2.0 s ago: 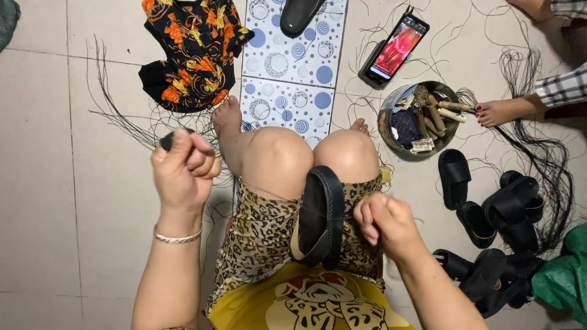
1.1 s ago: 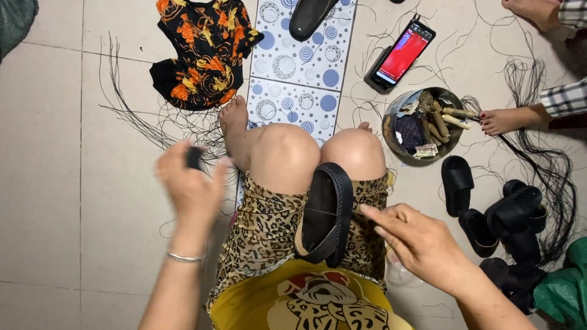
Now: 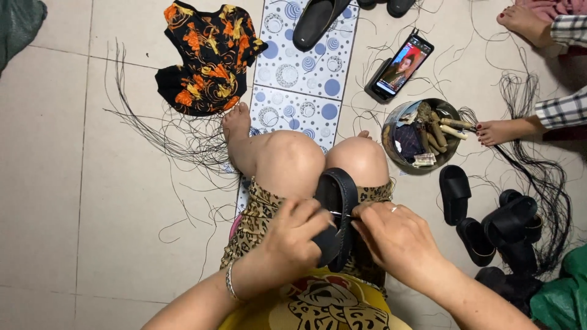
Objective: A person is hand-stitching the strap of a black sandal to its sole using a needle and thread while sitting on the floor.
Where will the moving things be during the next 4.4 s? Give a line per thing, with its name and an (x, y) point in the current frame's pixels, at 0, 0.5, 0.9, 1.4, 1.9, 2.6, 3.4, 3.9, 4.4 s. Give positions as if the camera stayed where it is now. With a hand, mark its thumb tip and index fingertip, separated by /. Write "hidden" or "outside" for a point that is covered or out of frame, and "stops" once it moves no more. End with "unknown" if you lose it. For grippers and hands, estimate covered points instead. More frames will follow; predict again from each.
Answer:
black flip-flop sandal: (336, 218) (339, 222) (333, 221) (331, 221) (326, 225) (324, 223) (324, 223) (331, 216) (326, 217)
wooden-handled stitching awl: (349, 216) (355, 220) (407, 223) (382, 222) (346, 234) (371, 239) (403, 244) (380, 229) (358, 216)
black stitching thread: hidden hidden (370, 221) (378, 204) (341, 232) (294, 193) (279, 190) (302, 200) (316, 207)
left hand: (327, 242)/(322, 243) (334, 233)/(346, 214) (323, 220)/(322, 216) (334, 202)/(313, 224) (309, 203)/(317, 205) (242, 198)/(268, 190) (247, 149)/(265, 162) (358, 222)/(347, 190) (163, 164)/(149, 163)
right hand: (358, 223)/(360, 212) (366, 230)/(357, 202) (402, 236)/(389, 206) (378, 205)/(370, 211) (345, 240)/(333, 223) (347, 241)/(344, 215) (451, 190)/(429, 211) (425, 208)/(404, 230) (375, 233)/(357, 209)

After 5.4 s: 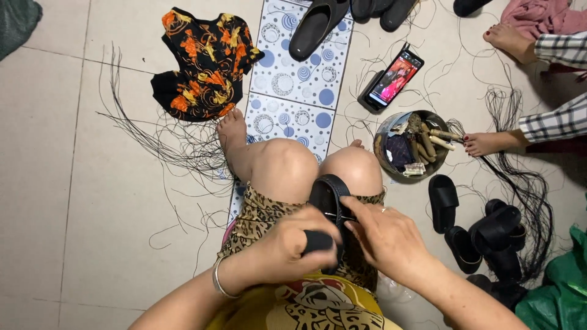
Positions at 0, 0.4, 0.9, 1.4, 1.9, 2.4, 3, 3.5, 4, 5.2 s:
black flip-flop sandal: (330, 218) (331, 227) (326, 228) (320, 227) (320, 231) (320, 231) (332, 208) (322, 225) (328, 226) (331, 229)
wooden-handled stitching awl: (347, 218) (345, 222) (379, 247) (430, 229) (472, 213) (446, 227) (395, 254) (355, 221) (350, 219) (414, 238)
black stitching thread: hidden hidden (369, 218) (356, 244) (402, 206) (282, 197) (267, 185) (308, 215) hidden (383, 232)
left hand: (330, 257)/(337, 244) (327, 230)/(340, 211) (326, 220)/(313, 229) (312, 199)/(303, 221) (286, 247)/(284, 254) (182, 153)/(212, 156) (358, 248)/(356, 228) (193, 172)/(183, 168) (341, 237)/(333, 181) (324, 213)/(330, 197)
right hand: (351, 225)/(349, 197) (363, 236)/(344, 205) (380, 224)/(373, 229) (364, 253)/(348, 252) (493, 173)/(493, 177) (359, 243)/(352, 242) (370, 254)/(361, 262) (375, 240)/(354, 217) (377, 243)/(353, 212) (419, 246)/(403, 214)

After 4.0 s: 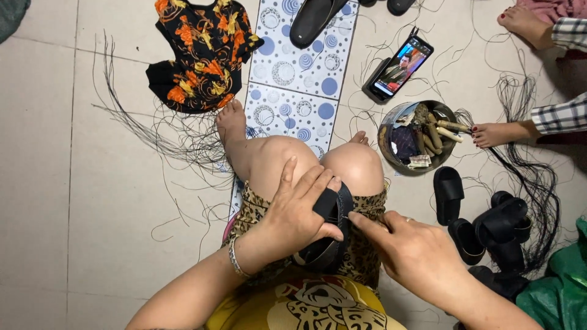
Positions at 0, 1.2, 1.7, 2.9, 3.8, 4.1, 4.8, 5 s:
wooden-handled stitching awl: (353, 219) (419, 239) hidden hidden (371, 219) (358, 223) stops
black stitching thread: hidden (387, 234) hidden (269, 187) (226, 186) (308, 211) (269, 193) (300, 205)
left hand: (343, 237)/(336, 180) (326, 214)/(333, 198) (318, 197)/(311, 213) (243, 159)/(254, 178) (142, 158)/(131, 176) (287, 179)/(282, 165) (330, 227)/(336, 217) (348, 282)/(349, 274)
right hand: (380, 244)/(357, 213) (424, 248)/(408, 215) (381, 254)/(389, 269) (362, 244)/(357, 238) (389, 242)/(372, 214) (383, 242)/(359, 219) (364, 232)/(361, 210) (367, 235)/(361, 211)

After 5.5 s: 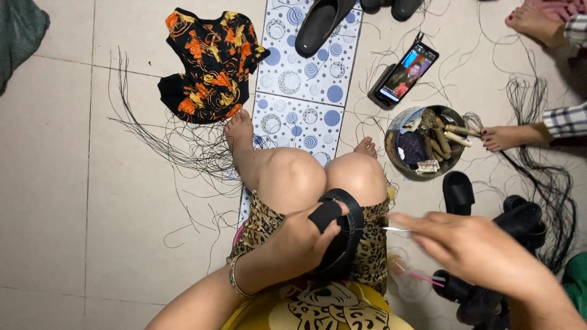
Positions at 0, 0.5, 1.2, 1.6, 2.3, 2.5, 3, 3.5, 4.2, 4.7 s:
wooden-handled stitching awl: (393, 229) hidden hidden hidden (413, 212) (367, 222) (355, 221) (352, 221) (353, 223) (387, 222)
black stitching thread: (367, 229) (364, 239) (406, 211) (285, 201) (311, 213) (315, 215) hidden hidden hidden hidden
left hand: (335, 228)/(344, 213) (327, 209)/(320, 218) (281, 251)/(254, 263) (186, 164)/(217, 163) (200, 178)/(205, 168) (172, 177)/(158, 185) (344, 236)/(318, 224) (328, 231)/(330, 221) (324, 232)/(333, 225) (337, 225)/(343, 205)
right hand: (424, 242)/(396, 219) (372, 240)/(382, 257) (531, 171)/(538, 163) (369, 241)/(362, 237) (401, 226)/(392, 185) (387, 239)/(364, 216) (391, 245)/(358, 219) (357, 227)/(361, 215) (359, 232)/(358, 213) (414, 237)/(379, 211)

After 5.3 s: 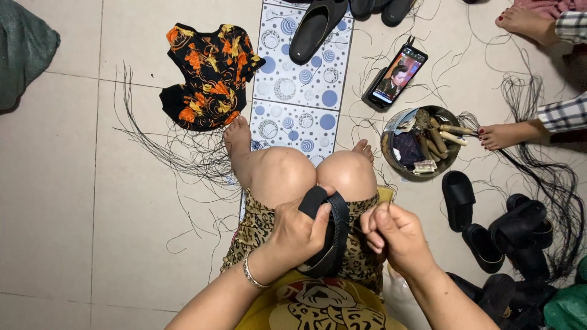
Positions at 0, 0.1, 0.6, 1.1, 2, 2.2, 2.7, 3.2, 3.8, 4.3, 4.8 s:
black flip-flop sandal: (328, 233) (328, 233) (321, 234) (319, 233) (318, 242) (317, 245) (319, 192) (308, 93) stops
black flip-flop sandal: (315, 28) (315, 28) (315, 28) (315, 28) (315, 28) (315, 28) (315, 28) (315, 28) (315, 28) (315, 28) (302, 13)
wooden-handled stitching awl: hidden hidden hidden (485, 206) (402, 237) (374, 248) hidden hidden (361, 119) (306, 114) (339, 66)
left hand: (325, 205)/(329, 190) (321, 203)/(328, 190) (316, 209)/(318, 190) (293, 244)/(302, 245) (327, 207)/(311, 190) (297, 229)/(298, 218) (164, 208)/(163, 195) (182, 232)/(172, 217) (232, 190)/(212, 169) (234, 124)/(236, 131) (237, 127)/(238, 137)
right hand: (379, 212)/(373, 228) (374, 218)/(370, 235) (346, 246)/(333, 230) (503, 162)/(511, 148) (369, 214)/(362, 234) (343, 244)/(341, 232) (340, 189)/(358, 153) (382, 114)/(382, 104) (359, 79)/(355, 76) (310, 83)/(308, 86) (319, 50)/(321, 41)

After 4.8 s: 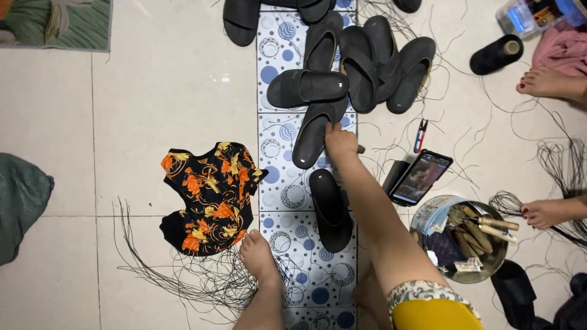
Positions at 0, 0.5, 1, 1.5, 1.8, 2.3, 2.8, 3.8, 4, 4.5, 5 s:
black flip-flop sandal: (317, 131) (323, 157) outside outside outside outside outside outside outside outside outside
wooden-handled stitching awl: (356, 149) (406, 174) (421, 270) outside outside outside outside outside outside outside outside
left hand: (255, 233)/(257, 239) (260, 226)/(257, 228) outside outside outside outside outside outside outside outside outside
right hand: (333, 136)/(333, 126) (349, 163)/(353, 155) outside outside outside outside outside outside outside outside outside

